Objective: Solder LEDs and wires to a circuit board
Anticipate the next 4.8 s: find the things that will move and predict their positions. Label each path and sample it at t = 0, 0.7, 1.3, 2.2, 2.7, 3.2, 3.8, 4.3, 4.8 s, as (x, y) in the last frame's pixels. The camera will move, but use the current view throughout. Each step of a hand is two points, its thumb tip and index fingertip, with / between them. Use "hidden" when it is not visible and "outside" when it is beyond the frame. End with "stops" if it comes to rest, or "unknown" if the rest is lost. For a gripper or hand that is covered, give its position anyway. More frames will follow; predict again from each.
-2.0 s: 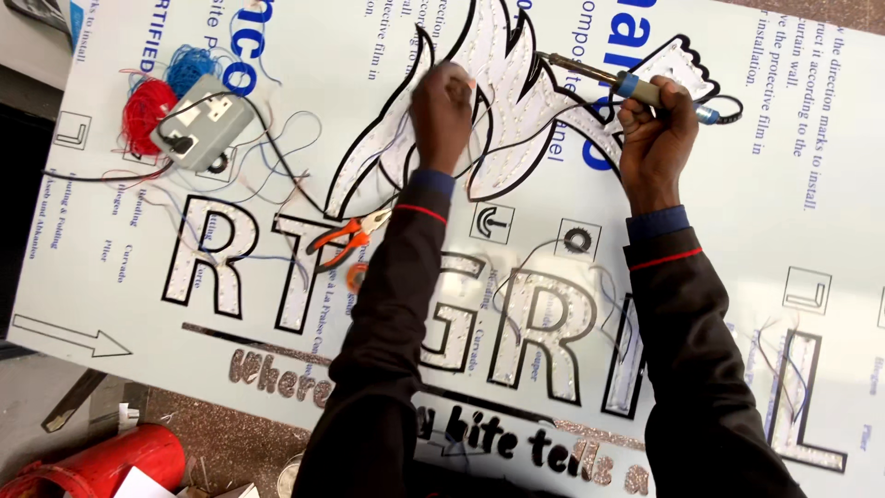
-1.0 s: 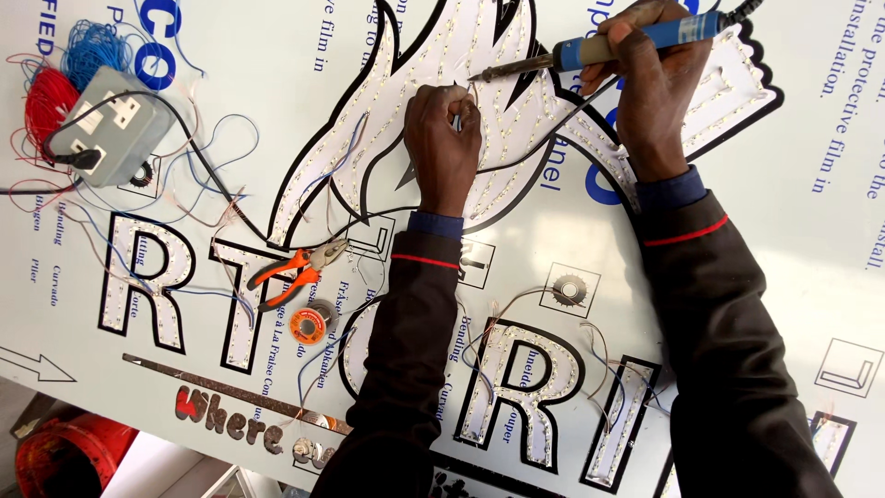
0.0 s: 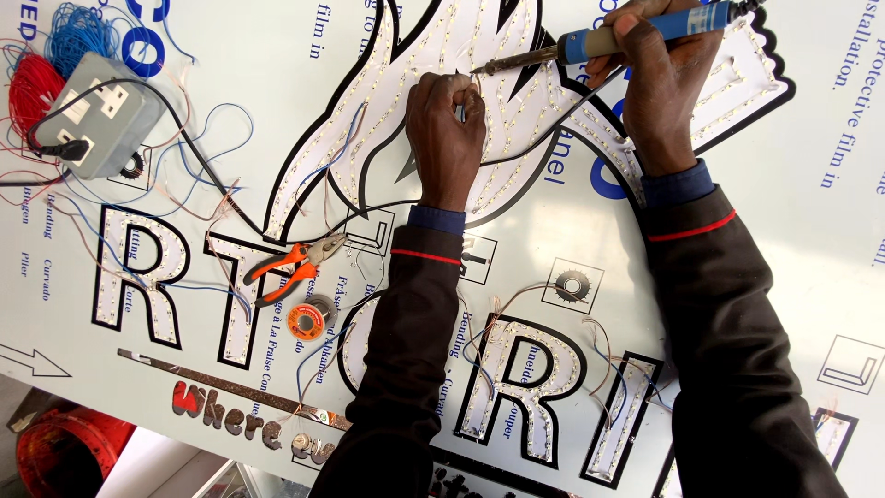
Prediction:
blue-handled soldering iron: (600, 41) (601, 37) (597, 43) (613, 31) (609, 31) (586, 62) (555, 105) (366, 188) (280, 210)
left hand: (467, 93)/(469, 87) (466, 91)/(467, 92) (468, 97)/(469, 95) (469, 94)/(469, 97) (470, 99)/(469, 100) (469, 97)/(470, 97) (472, 124)/(463, 98) (176, 225)/(176, 211) (206, 154)/(191, 149)
right hand: (624, 16)/(614, 27) (635, 16)/(644, 16) (628, 19)/(653, 12) (658, 1)/outside outside unknown

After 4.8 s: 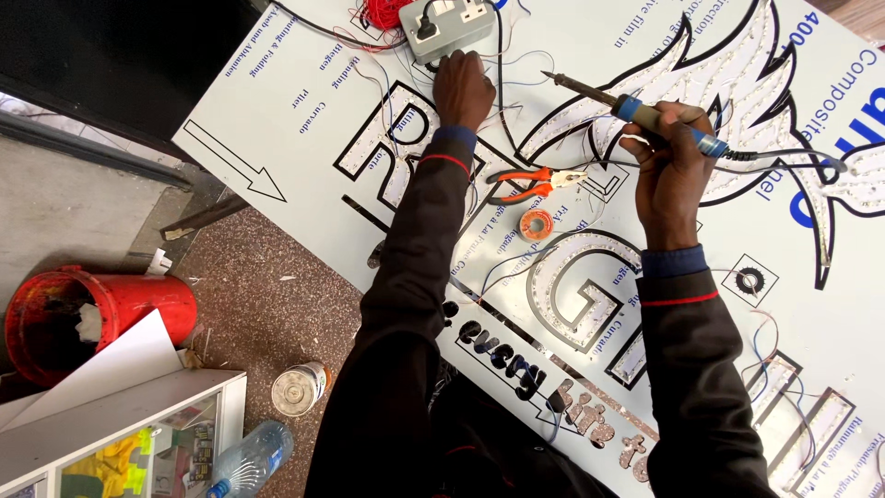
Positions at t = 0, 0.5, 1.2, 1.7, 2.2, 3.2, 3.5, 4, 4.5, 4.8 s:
blue-handled soldering iron: (639, 112) (648, 121) (675, 147) (781, 182) outside outside outside outside outside outside
short twisted wire piece: hidden hidden hidden (630, 152) (695, 184) (809, 240) (804, 237) stops
left hand: (482, 80)/(477, 71) (407, 32)/(403, 24) (495, 122)/(506, 128) (631, 151)/(639, 153) outside/(868, 140) (878, 205)/(880, 211) (872, 205)/(881, 210) (882, 203)/outside stops
right hand: (665, 118)/(665, 117) (674, 130)/(674, 128) (703, 158)/(703, 158) (815, 196)/(805, 190) outside outside outside outside outside outside

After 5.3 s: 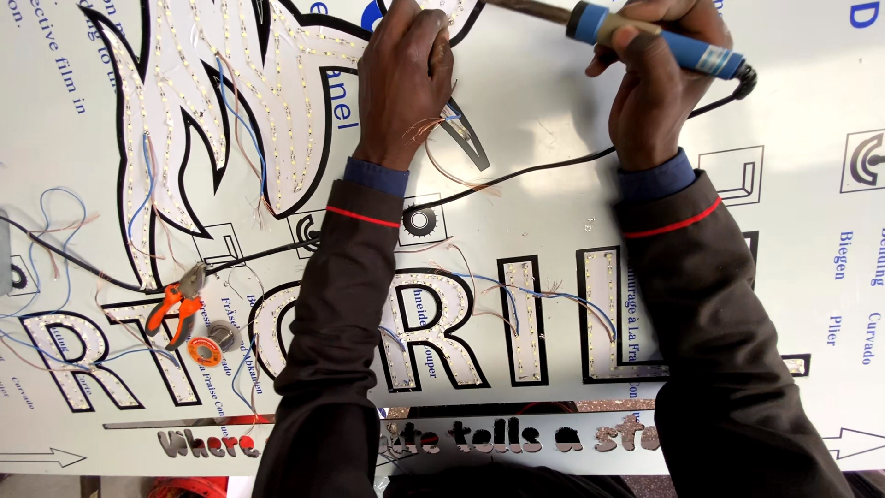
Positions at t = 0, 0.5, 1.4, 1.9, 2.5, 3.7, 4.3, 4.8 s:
blue-handled soldering iron: (603, 28) (634, 18) (666, 14) (640, 2) (592, 36) stops
short twisted wire piece: (438, 125) (438, 116) (431, 67) (431, 67) (444, 49) stops
left hand: (433, 36)/(440, 29) (428, 37)/(444, 28) (502, 151)/(511, 125) (450, 94)/(475, 71) (435, 39)/(443, 43) (436, 43)/(442, 44) (429, 50)/(438, 51) (436, 52)/(440, 53)
right hand: (624, 27)/(629, 26) (652, 18)/(662, 19) outside/(677, 7) (653, 2)/(664, 9) (611, 32)/(612, 33) (612, 33)/(614, 34) stops

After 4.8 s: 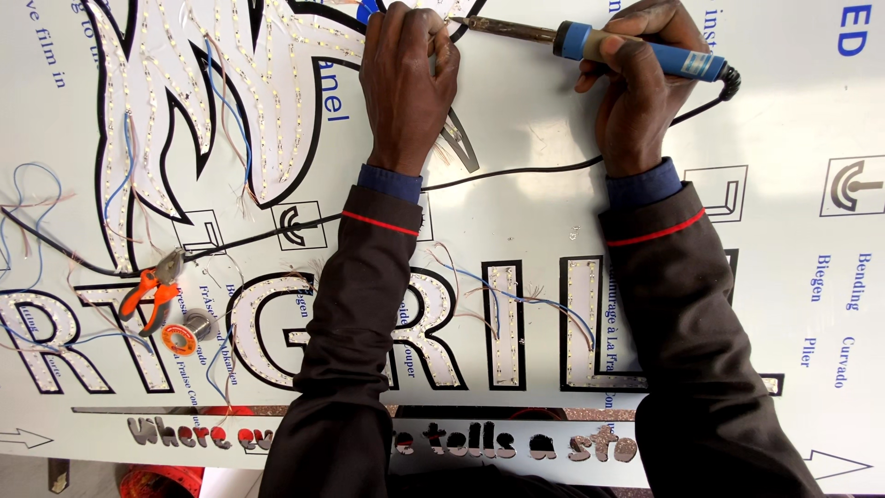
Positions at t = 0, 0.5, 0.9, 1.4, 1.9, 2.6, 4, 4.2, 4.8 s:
blue-handled soldering iron: (588, 43) (593, 40) (592, 40) (590, 38) (594, 31) (592, 26) (525, 311) (487, 325) (362, 287)
orange solder spool: (185, 335) (185, 335) (185, 335) (185, 335) (185, 335) (185, 335) (185, 335) (188, 342) (159, 351)
short twisted wire piece: (440, 41) (441, 37) (439, 36) (439, 35) (436, 26) (410, 51) hidden hidden hidden
left hand: (431, 49)/(434, 51) (429, 49)/(431, 52) (429, 51)/(431, 52) (431, 50)/(431, 53) (437, 35)/(437, 29) (390, 100)/(405, 63) (173, 357)/(135, 332) (192, 368)/(145, 332) (176, 366)/(145, 354)
right hand: (613, 43)/(615, 45) (621, 40)/(621, 45) (621, 41)/(625, 44) (622, 38)/(625, 43) (625, 30)/(627, 32) (623, 24)/(627, 26) (567, 332)/(562, 320) (521, 352)/(521, 339) (387, 299)/(382, 290)

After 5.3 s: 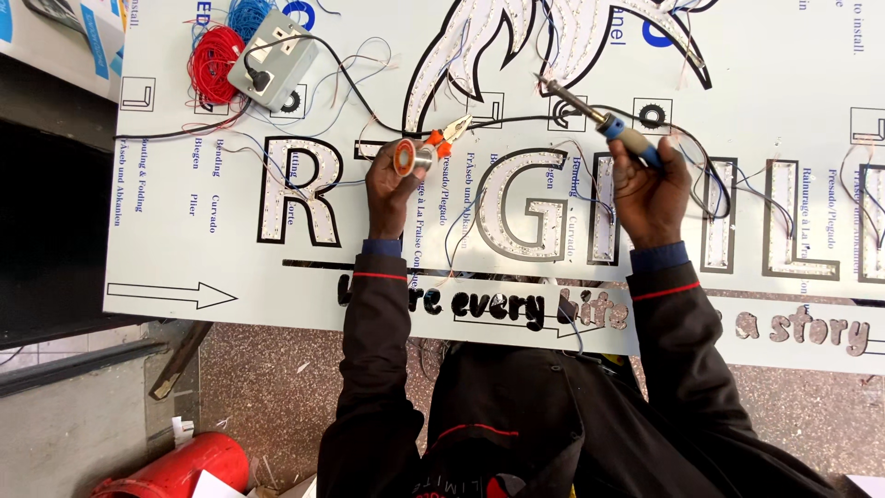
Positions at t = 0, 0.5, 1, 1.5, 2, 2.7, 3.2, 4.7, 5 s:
blue-handled soldering iron: (619, 133) (604, 159) (758, 133) (688, 138) (533, 169) (487, 93) (398, 61) (659, 29) (677, 53)
orange solder spool: (411, 158) (391, 159) (389, 158) (450, 168) (485, 183) (374, 148) stops
red and blue wire coils: (228, 48) (228, 48) (228, 48) (228, 48) (228, 48) (228, 48) (237, 37) hidden (461, 91)
left hand: (424, 171)/(416, 147) (396, 159)/(384, 129) (397, 157)/(393, 138) (470, 176)/(460, 159) (509, 196)/(504, 164) (398, 169)/(378, 110) (227, 79)/(206, 19) unknown
right hand: (667, 141)/(635, 137) (649, 150)/(611, 153) (806, 135)/(780, 136) (704, 154)/(694, 140) (527, 196)/(516, 189) (486, 116)/(475, 113) (406, 93)/(391, 84) (597, 76)/(646, 38) (622, 96)/(669, 61)

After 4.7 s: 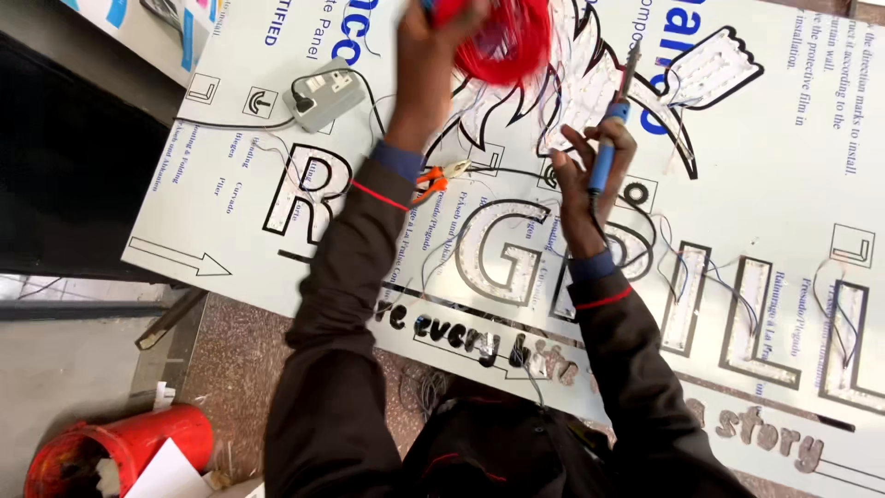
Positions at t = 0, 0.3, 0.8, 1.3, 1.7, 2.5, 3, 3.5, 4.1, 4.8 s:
blue-handled soldering iron: (615, 116) (642, 139) (618, 156) (552, 207) (531, 203) (475, 139) (711, 157) (741, 170) (853, 223) (837, 210)
orange-handled pliers: (437, 178) (437, 178) (422, 182) (408, 185) (398, 187) (344, 130) (525, 110) (644, 199) (756, 160) (745, 164)
red and blue wire coils: hidden (461, 136) (436, 194) stops
right hand: (559, 145)/(605, 121) (593, 167)/(634, 144) (598, 183)/(601, 167) (550, 245)/(544, 217) (546, 236)/(531, 200) (455, 179)/(460, 155) (661, 180)/(695, 163) (685, 185)/(727, 184) (867, 253)/(857, 228) (806, 227)/(799, 218)

